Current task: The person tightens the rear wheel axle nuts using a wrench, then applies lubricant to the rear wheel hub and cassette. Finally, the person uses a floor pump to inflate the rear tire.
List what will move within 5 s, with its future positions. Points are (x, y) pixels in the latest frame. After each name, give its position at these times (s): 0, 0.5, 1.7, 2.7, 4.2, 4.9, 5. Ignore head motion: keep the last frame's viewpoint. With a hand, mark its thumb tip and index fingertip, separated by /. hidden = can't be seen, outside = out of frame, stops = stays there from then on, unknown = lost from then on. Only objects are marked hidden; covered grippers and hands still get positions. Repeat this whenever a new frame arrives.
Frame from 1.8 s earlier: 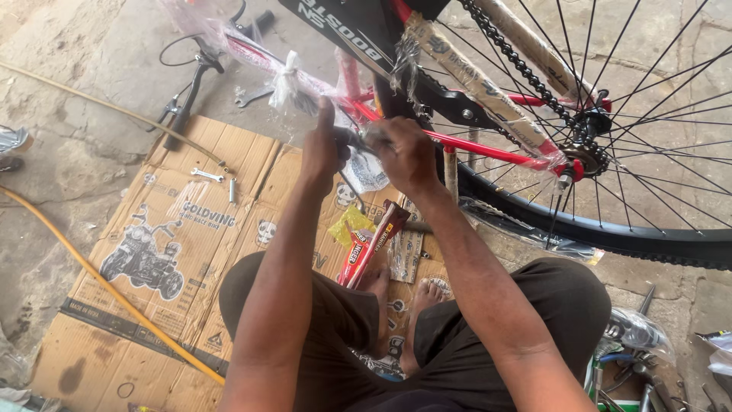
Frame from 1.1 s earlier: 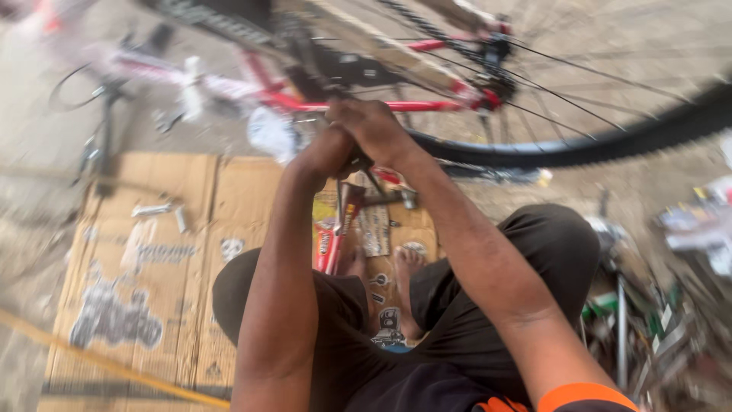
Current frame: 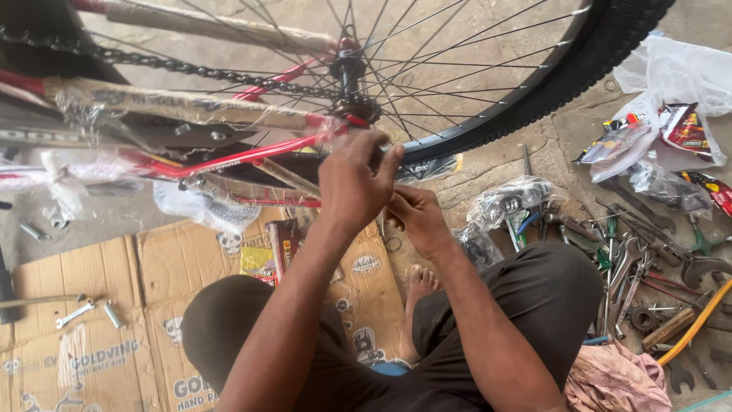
long steel ring wrench: (395, 204) (424, 173) (388, 110) (318, 154) (345, 174) (295, 151) (287, 158)
left hand: (397, 151)/(383, 143) (349, 132)/(346, 124) (366, 156)/(343, 109) (203, 106)/(201, 88) (204, 109)/(213, 116) (81, 135)/(148, 110) (105, 128)/(169, 116)
right hand: (388, 194)/(374, 191) (388, 163)/(394, 155) (375, 108)/(364, 98) (290, 196)/(288, 185) (350, 180)/(350, 156) (316, 200)/(309, 176) (294, 203)/(285, 178)

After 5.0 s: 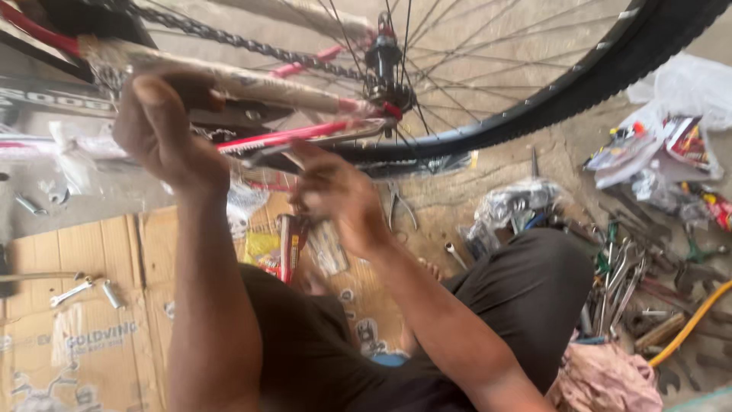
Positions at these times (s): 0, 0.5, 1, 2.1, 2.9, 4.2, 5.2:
long steel ring wrench: (311, 143) (383, 168) (286, 122) (421, 156) (422, 167) (387, 164) (455, 153)
left hand: (140, 98)/(198, 91) (104, 87)/(155, 94) (160, 80)/(191, 83) (380, 132)/(357, 96) (295, 64)/(289, 87) (358, 111)/(346, 111) (383, 149)/(372, 116)
right hand: (315, 189)/(307, 163) (360, 169)/(365, 166) (344, 119)/(348, 77) (408, 159)/(413, 156) (397, 160)/(412, 173) (382, 162)/(370, 156) (400, 152)/(419, 154)

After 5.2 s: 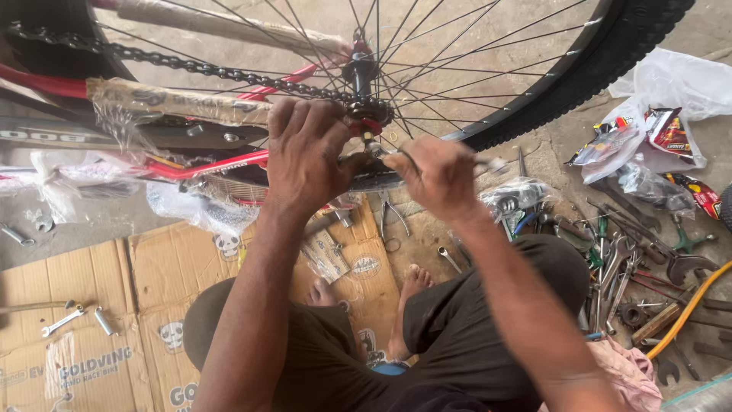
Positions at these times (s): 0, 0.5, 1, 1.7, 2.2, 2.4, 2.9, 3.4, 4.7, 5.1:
long steel ring wrench: (440, 160) (448, 147) (462, 148) (453, 149) (376, 178) (426, 174) (369, 176) (455, 128) (456, 153) (441, 177)
right hand: (385, 162)/(405, 163) (381, 158)/(413, 160) (395, 169)/(424, 167) (398, 159)/(419, 159) (371, 167)/(356, 177) (381, 162)/(398, 173) (368, 158)/(348, 171) (388, 148)/(410, 142) (386, 165)/(423, 166) (394, 183)/(426, 187)

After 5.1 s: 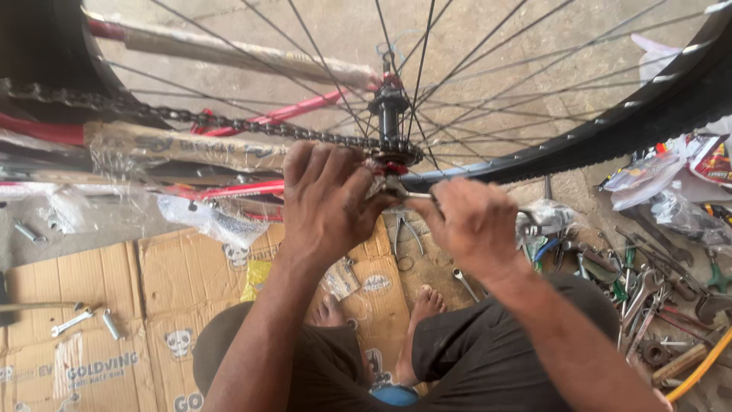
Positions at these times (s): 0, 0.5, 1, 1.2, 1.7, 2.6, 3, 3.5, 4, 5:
long steel ring wrench: (463, 206) (469, 214) (418, 228) (446, 223) (486, 177) (483, 170) (492, 176) (487, 186) (427, 196) (436, 190)
left hand: (389, 201)/(372, 173) (393, 200)/(373, 171) (390, 195)/(372, 170) (390, 191)/(376, 164) (385, 193)/(368, 168) (387, 188)/(373, 160) (396, 195)/(376, 165) (394, 197)/(375, 169) (381, 180)/(370, 162) (388, 182)/(375, 160)
right hand: (413, 210)/(447, 215) (431, 215)/(436, 211) (400, 212)/(399, 219) (413, 218)/(423, 222) (431, 195)/(465, 190) (417, 182)/(456, 181) (420, 187)/(463, 190) (432, 195)/(462, 193) (408, 194)/(410, 193) (411, 182)/(417, 180)

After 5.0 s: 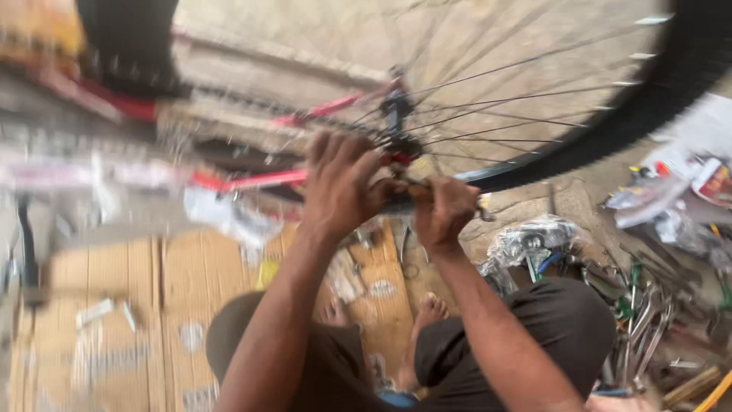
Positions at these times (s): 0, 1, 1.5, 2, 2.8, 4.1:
long steel ring wrench: (440, 192) (478, 198) (462, 189) (467, 180) (460, 183) (611, 218)
left hand: (396, 183)/(385, 162) (399, 195)/(379, 171) (401, 180)/(381, 157) outside (374, 184)/(373, 149) (550, 236)/(545, 215)
right hand: (417, 184)/(424, 184) (428, 197)/(458, 204) (424, 182)/(440, 170) (416, 168)/(430, 166) (406, 177)/(422, 171) (606, 210)/(616, 196)

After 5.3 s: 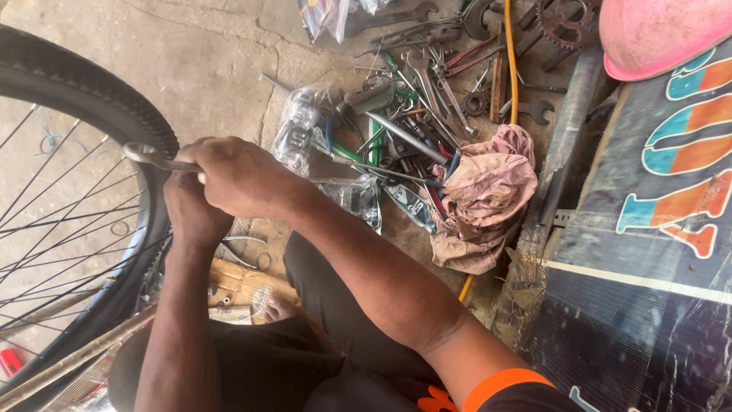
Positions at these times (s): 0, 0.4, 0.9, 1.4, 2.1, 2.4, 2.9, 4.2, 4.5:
long steel ring wrench: (200, 168) (322, 128) (369, 166) (358, 159) hidden hidden hidden hidden hidden
large clear bag of bicycle parts: (301, 128) (301, 128) (301, 128) (301, 128) (301, 128) (254, 130) (266, 154) stops
small plastic-wrapped black pedal: (349, 198) (349, 198) (349, 198) (349, 198) (349, 198) (349, 198) (336, 179) (381, 141) (381, 141)
green and white plastic packet: hidden hidden hidden hidden (186, 214) (165, 206) (227, 206) (221, 191) (203, 202)
left hand: (234, 171)/(215, 149) (246, 179)/(227, 158) (262, 205)/(245, 187) (243, 237)/(225, 221) (232, 197)/(187, 163) (179, 203)/(176, 201) (240, 201)/(229, 192) (247, 184)/(243, 177) (221, 200)/(225, 186)
right hand: (212, 180)/(182, 167) (296, 121)/(288, 106) (342, 151)/(351, 144) (336, 130)/(341, 128) (214, 206)/(216, 208) (282, 166)/(273, 153) (346, 204)/(344, 166) (227, 200)/(214, 172) (198, 218)/(186, 190)

